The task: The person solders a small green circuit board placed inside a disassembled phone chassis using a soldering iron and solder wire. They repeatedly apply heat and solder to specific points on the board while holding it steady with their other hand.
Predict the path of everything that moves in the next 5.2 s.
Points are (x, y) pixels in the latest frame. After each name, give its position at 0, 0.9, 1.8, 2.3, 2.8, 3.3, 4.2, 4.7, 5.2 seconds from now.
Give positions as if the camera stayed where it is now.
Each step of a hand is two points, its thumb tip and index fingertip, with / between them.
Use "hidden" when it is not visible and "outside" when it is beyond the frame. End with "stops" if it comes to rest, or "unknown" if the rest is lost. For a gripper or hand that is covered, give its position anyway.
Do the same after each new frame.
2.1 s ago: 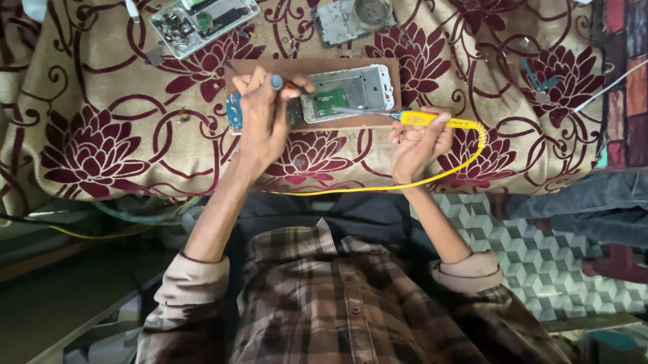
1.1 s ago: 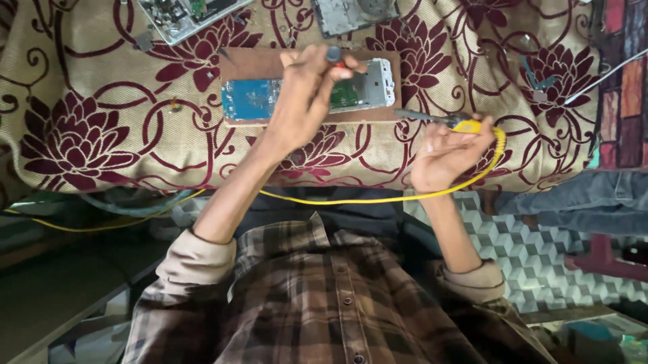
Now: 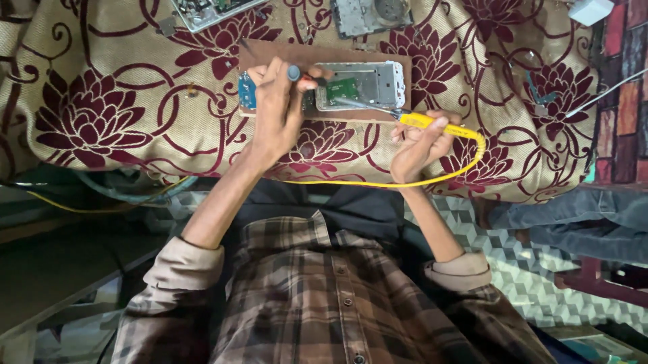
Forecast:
orange screwdriver with grey cap: (300, 75) (299, 82) (304, 83) (307, 85) (308, 83) (310, 85) (307, 84) stops
left hand: (304, 80)/(311, 77) (301, 85)/(312, 88) (304, 84)/(320, 82) (304, 87)/(321, 82) (304, 85)/(323, 82) (305, 86)/(324, 83) (304, 86)/(320, 81) (304, 84)/(323, 78) (304, 81)/(320, 75)
right hand: (445, 121)/(432, 117) (429, 126)/(419, 126) (438, 123)/(425, 122) (441, 123)/(426, 121) (444, 121)/(429, 121) (444, 120)/(429, 120) (444, 120)/(429, 115) stops

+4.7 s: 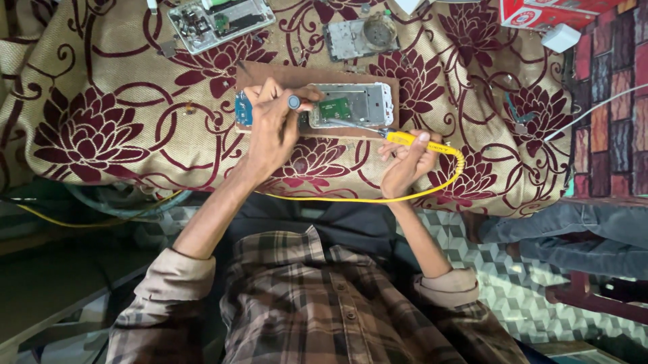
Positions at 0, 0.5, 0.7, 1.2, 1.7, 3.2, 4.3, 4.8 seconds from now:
yellow soldering iron: (398, 138) (397, 138) (402, 134) (441, 158) (471, 149) (419, 149) (422, 142) (412, 141)
orange screwdriver with grey cap: (299, 103) (297, 100) (295, 102) (287, 108) (334, 92) (297, 114) (299, 115) (305, 123)
left hand: (296, 103)/(314, 98) (296, 101)/(311, 96) (294, 102)/(308, 98) (278, 101)/(303, 90) (338, 94)/(343, 101) (302, 113)/(308, 115) (306, 116)/(314, 119) (309, 122)/(321, 121)
right hand: (426, 137)/(413, 134) (427, 136)/(412, 132) (431, 132)/(415, 131) (454, 154)/(442, 159) (493, 151)/(471, 156) (450, 151)/(430, 145) (447, 150)/(432, 140) (434, 147)/(425, 137)

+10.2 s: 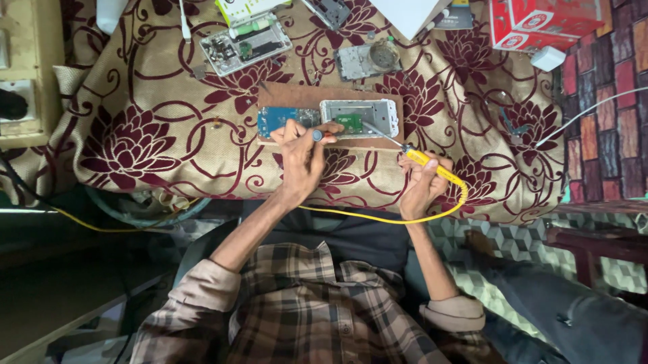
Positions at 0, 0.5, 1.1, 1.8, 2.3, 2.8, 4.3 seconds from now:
yellow soldering iron: (416, 157) (416, 157) (412, 157) (416, 157) (442, 110) (422, 75) (425, 71)
right hand: (435, 161)/(427, 154) (435, 161)/(428, 153) (429, 161)/(424, 156) (431, 162)/(429, 162) (469, 109)/(439, 118) (436, 69)/(430, 75) (440, 63)/(434, 70)

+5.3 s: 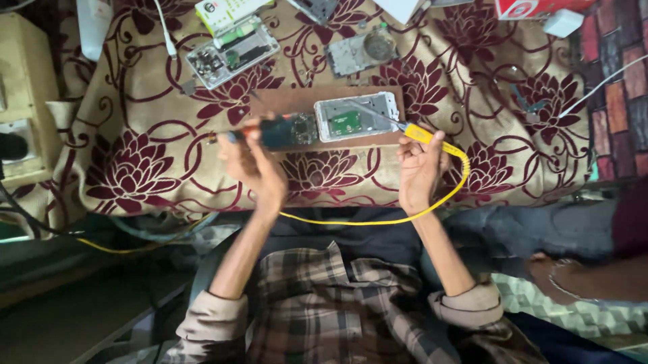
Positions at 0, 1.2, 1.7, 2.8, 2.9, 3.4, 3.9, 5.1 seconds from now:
yellow soldering iron: (415, 132) (376, 141) (361, 140) (344, 102) (339, 95) (358, 113) (368, 130) (383, 122)
orange screwdriver with grey cap: (241, 133) (265, 145) (258, 145) (257, 145) (257, 144) (261, 143) stops
left hand: (253, 131)/(255, 128) (271, 140)/(276, 135) (264, 143)/(271, 136) (264, 141)/(272, 137) (264, 140)/(271, 137) (268, 140)/(277, 136) stops
right hand: (444, 137)/(418, 132) (399, 132)/(385, 136) (376, 128)/(377, 138) (344, 84)/(356, 91) (341, 72)/(351, 80) (372, 91)/(370, 112) (387, 113)/(383, 134) (409, 108)/(389, 116)

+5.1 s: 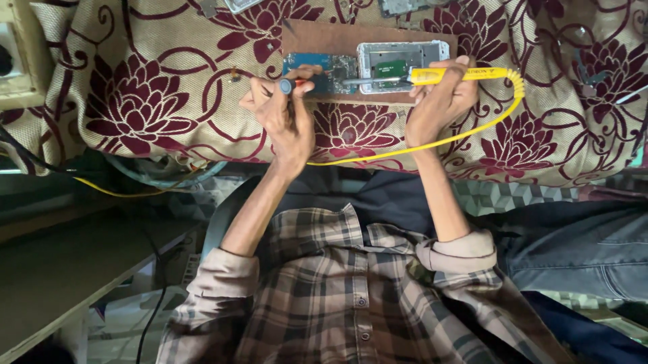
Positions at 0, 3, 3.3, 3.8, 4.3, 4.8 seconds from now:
yellow soldering iron: (425, 76) (350, 40) (428, 63) (534, 140) (573, 141) outside
orange screwdriver with grey cap: (292, 85) (283, 73) (282, 78) (293, 101) (354, 172) (394, 229)
left hand: (302, 80)/(309, 77) (295, 75)/(302, 70) (295, 80)/(305, 76) (311, 103)/(315, 102) (333, 195)/(345, 170) (375, 236)/(399, 220)
right hand: (459, 62)/(434, 70) (335, 27)/(343, 39) (447, 27)/(436, 51) (574, 123)/(566, 127) (590, 142)/(589, 142) outside

